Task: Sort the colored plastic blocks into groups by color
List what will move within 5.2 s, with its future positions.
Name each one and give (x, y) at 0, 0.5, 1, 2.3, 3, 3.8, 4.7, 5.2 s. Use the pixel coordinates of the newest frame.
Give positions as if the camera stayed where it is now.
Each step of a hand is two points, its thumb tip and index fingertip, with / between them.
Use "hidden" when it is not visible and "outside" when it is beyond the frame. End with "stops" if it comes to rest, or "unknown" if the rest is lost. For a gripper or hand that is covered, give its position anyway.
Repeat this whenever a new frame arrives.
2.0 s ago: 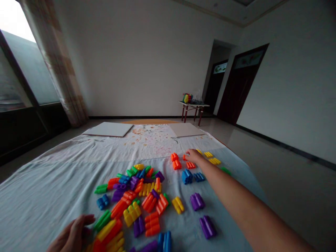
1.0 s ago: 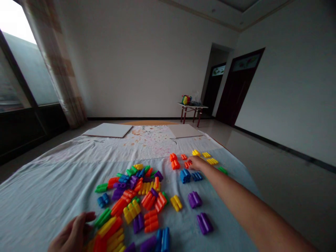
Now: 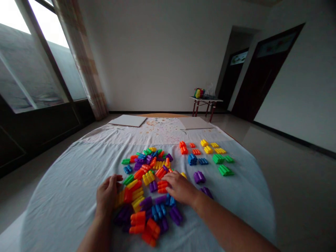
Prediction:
orange three-tube block: (162, 186) (163, 185) (198, 147) (196, 151) stops
large orange block: (138, 223) (138, 223) (138, 223) (138, 223) (138, 223) (149, 202) (179, 148) (182, 142)
right hand: (167, 189)/(161, 183) (159, 192)/(162, 182) (196, 149)/(200, 146) (158, 204)/(157, 195) (159, 186)/(155, 174) (154, 217)/(157, 209) (181, 155)/(176, 147) (186, 144)/(181, 140)

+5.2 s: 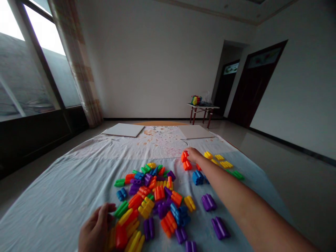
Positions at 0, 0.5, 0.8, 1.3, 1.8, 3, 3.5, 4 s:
orange three-tube block: (176, 198) (176, 198) (176, 198) (175, 198) (193, 168) (199, 159) (203, 163) (203, 163)
right hand: (189, 157)/(183, 153) (184, 162)/(177, 159) (178, 196)/(173, 192) (182, 196)/(177, 189) (200, 169)/(196, 164) (198, 161)/(196, 158) (161, 218)/(158, 214) (139, 219)/(130, 211)

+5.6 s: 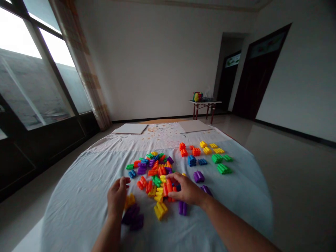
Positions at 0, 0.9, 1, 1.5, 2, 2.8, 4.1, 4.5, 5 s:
large orange block: (168, 187) (177, 184) (178, 183) (187, 147) (183, 151) stops
large yellow block: (161, 210) (161, 210) (161, 210) (161, 210) (161, 210) (161, 210) (161, 210) (161, 210) (168, 206)
left hand: (125, 178)/(129, 181) (116, 180)/(118, 183) (122, 179)/(122, 182) (123, 180)/(123, 183) (123, 180)/(124, 183) (123, 180)/(125, 183) (133, 180)/(135, 180) (129, 178)/(132, 177) (123, 186)/(125, 183)
right hand: (169, 197)/(165, 178) (174, 193)/(174, 178) (176, 191)/(175, 177) (186, 152)/(185, 145) (185, 153)/(182, 148) (171, 182)/(165, 175) (181, 198)/(174, 184) (185, 190)/(179, 182) (134, 243)/(129, 221)

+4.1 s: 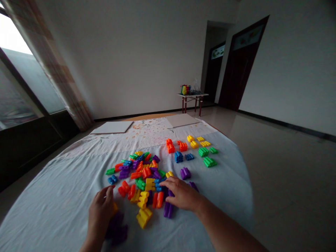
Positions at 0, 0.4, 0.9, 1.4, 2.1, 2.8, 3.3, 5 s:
large yellow block: (144, 217) (144, 217) (152, 211) (161, 206) (156, 204) (141, 216) stops
small yellow block: (170, 175) (170, 175) (170, 175) (170, 175) (170, 175) (165, 178) (161, 180) (162, 180)
large orange block: (158, 200) (158, 200) (158, 200) (158, 196) (158, 191) (147, 192) (146, 198) (146, 198)
left hand: (114, 188)/(116, 187) (108, 186)/(113, 184) (102, 196)/(105, 192) (104, 197)/(107, 193) stops
right hand: (168, 200)/(159, 186) (171, 192)/(164, 185) outside/(106, 239) (149, 193)/(142, 188) (161, 210)/(159, 185) (150, 190)/(156, 173) (166, 188)/(161, 177) (167, 211)/(160, 200)

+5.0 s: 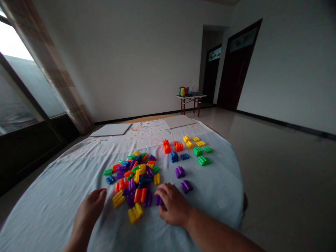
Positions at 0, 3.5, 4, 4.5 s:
small purple block: (159, 200) (196, 180) (197, 180) (198, 169)
right hand: (161, 207)/(155, 197) (183, 173)/(181, 170) (192, 184)/(188, 172) (192, 172)/(190, 167)

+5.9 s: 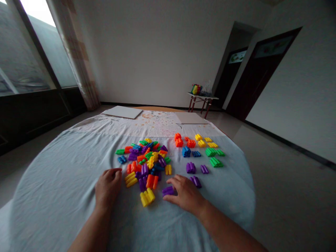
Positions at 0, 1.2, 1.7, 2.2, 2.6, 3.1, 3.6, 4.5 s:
small purple block: (169, 190) (207, 166) (203, 168) stops
right hand: (165, 200)/(167, 185) (210, 170)/(203, 159) (211, 172)/(203, 163) (211, 172)/(203, 162) (194, 172)/(187, 159) (192, 171)/(184, 158) (177, 183)/(170, 174) (170, 180)/(166, 172)

